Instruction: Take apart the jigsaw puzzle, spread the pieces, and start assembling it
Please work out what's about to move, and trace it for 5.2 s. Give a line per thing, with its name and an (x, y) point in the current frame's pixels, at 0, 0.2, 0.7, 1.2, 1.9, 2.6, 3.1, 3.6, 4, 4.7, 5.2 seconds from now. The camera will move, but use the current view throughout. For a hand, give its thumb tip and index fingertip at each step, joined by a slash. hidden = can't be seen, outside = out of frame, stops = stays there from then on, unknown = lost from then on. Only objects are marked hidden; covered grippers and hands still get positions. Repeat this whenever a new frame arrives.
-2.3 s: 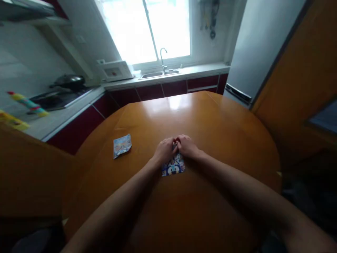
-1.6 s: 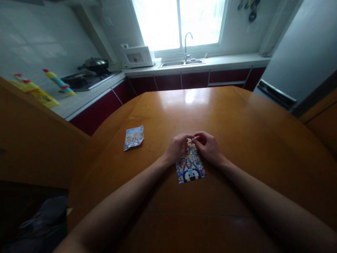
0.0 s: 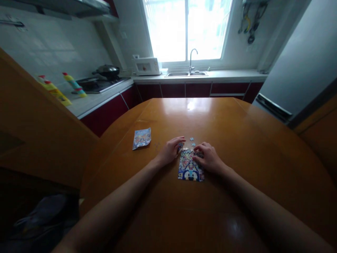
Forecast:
small jigsaw puzzle (set of pieces): (191, 164) (190, 162) (190, 162) (190, 163) (190, 164) (190, 164) (191, 162) (191, 162) (191, 161) (193, 169) (190, 175)
left hand: (178, 145)/(186, 142) (186, 153)/(190, 146) (182, 147)/(184, 142) (178, 144)/(178, 144) (179, 143)/(180, 144) (175, 150)/(175, 149) (176, 155)/(176, 157) (176, 144)/(178, 144) (168, 139)/(169, 139) (195, 171)/(197, 158) (187, 182)/(188, 162)
right hand: (194, 156)/(194, 152) (195, 156)/(195, 156) (200, 148)/(198, 151) (203, 145)/(200, 147) (202, 156)/(202, 155) (201, 149)/(199, 148) (197, 150)/(197, 152) (201, 146)/(200, 147) (208, 141)/(206, 144) (198, 173)/(199, 161) (198, 186)/(198, 168)

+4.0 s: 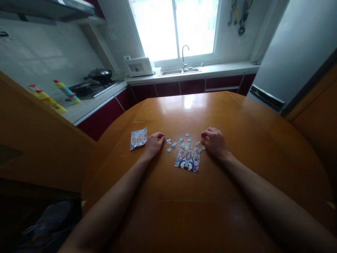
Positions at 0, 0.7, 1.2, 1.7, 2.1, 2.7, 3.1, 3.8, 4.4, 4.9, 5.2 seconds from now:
small jigsaw puzzle (set of pieces): (188, 157) (190, 164) (188, 169) (189, 167) (189, 166) (189, 165) (190, 164) (191, 165) (192, 164) (192, 164) (187, 164)
left hand: (165, 137)/(165, 137) (192, 165)/(193, 152) (185, 176)/(185, 158) (187, 156)/(189, 156) (185, 154)/(190, 153) (192, 153)/(192, 151) (188, 149)/(190, 145) (191, 155)/(192, 147) (189, 150)/(188, 146) (182, 167)/(182, 161) (179, 156)/(181, 155)
right hand: (203, 136)/(202, 138) (195, 167)/(195, 155) (195, 179)/(194, 162) (193, 156)/(192, 158) (193, 154)/(191, 155) (191, 154)/(190, 154) (192, 152)/(190, 150) (194, 149)/(192, 149) (196, 147)/(195, 146) (202, 149)/(198, 142) (191, 166)/(190, 156)

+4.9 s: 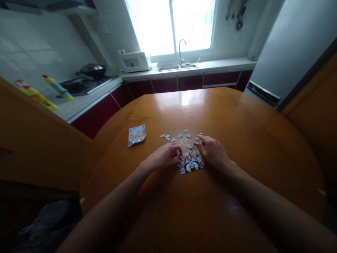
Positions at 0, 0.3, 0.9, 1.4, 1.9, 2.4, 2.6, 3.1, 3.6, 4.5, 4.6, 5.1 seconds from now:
small jigsaw puzzle (set of pieces): (191, 159) (186, 159) (190, 157) (195, 151) (196, 151) (195, 150) (193, 149) (195, 153) (192, 151) stops
left hand: (181, 162)/(181, 156) (178, 152)/(180, 151) (174, 148)/(180, 149) (183, 159)/(184, 155) (182, 152)/(184, 155) (180, 144)/(181, 143) (179, 141)/(183, 140) (191, 164)/(196, 154) (188, 149)/(193, 146) (186, 147)/(190, 148) (181, 146)/(189, 148) (180, 144)/(185, 145)
right hand: (201, 144)/(196, 137) (190, 161)/(189, 152) (196, 155)/(194, 154) (202, 139)/(200, 141) (206, 136)/(206, 140) (207, 140)/(202, 142) (199, 154)/(203, 151) (201, 164)/(198, 157) (193, 150)/(191, 153) (194, 147)/(194, 151) (195, 146)/(193, 148) (200, 139)/(198, 142)

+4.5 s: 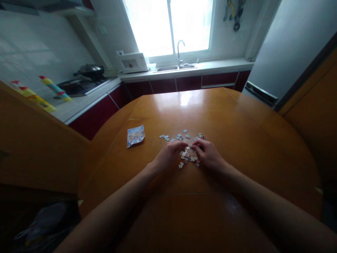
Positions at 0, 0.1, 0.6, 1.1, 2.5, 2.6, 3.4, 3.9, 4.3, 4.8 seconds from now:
small jigsaw puzzle (set of pieces): (189, 153) (189, 152) (189, 152) (189, 151) (189, 149) (190, 150) (192, 151) (191, 150) (191, 150) (187, 146)
left hand: (184, 148)/(189, 148) (180, 146)/(187, 148) (179, 145)/(184, 145) (179, 142)/(182, 143) (176, 140)/(181, 138) (179, 143)/(180, 140) (185, 151)/(188, 149) (181, 145)/(182, 145) (183, 145)/(185, 140) (221, 181)/(227, 160)
right hand: (192, 147)/(193, 151) (194, 146)/(192, 148) (198, 139)/(197, 142) (201, 140)/(198, 136) (203, 136)/(204, 135) (203, 137)/(202, 135) (199, 146)/(196, 141) (208, 138)/(202, 139) (205, 144)/(199, 143) (222, 131)/(217, 131)

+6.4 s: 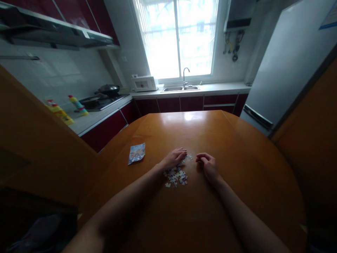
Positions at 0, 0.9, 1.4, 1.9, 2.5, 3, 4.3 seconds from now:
small jigsaw puzzle (set of pieces): (177, 174) (171, 169) (159, 159) (157, 157) (156, 154) stops
left hand: (185, 153)/(188, 153) (190, 183)/(190, 169) (173, 162)/(174, 155) (173, 165)/(173, 156) (168, 162)/(167, 152) (167, 165)/(168, 154) (165, 161)/(168, 150)

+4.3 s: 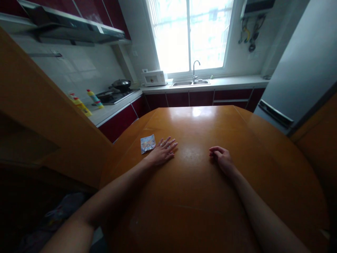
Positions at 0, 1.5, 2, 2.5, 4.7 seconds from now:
small jigsaw puzzle (set of pieces): (165, 145) (163, 148) (163, 148) (166, 146) (190, 165)
left hand: (173, 153)/(177, 143) (192, 162)/(190, 150) (192, 163)/(191, 152) (166, 142)/(166, 138) unknown
right hand: (212, 152)/(211, 151) (201, 160)/(203, 150) (201, 161)/(204, 151) (202, 160)/(204, 151) (213, 146)/(208, 146)

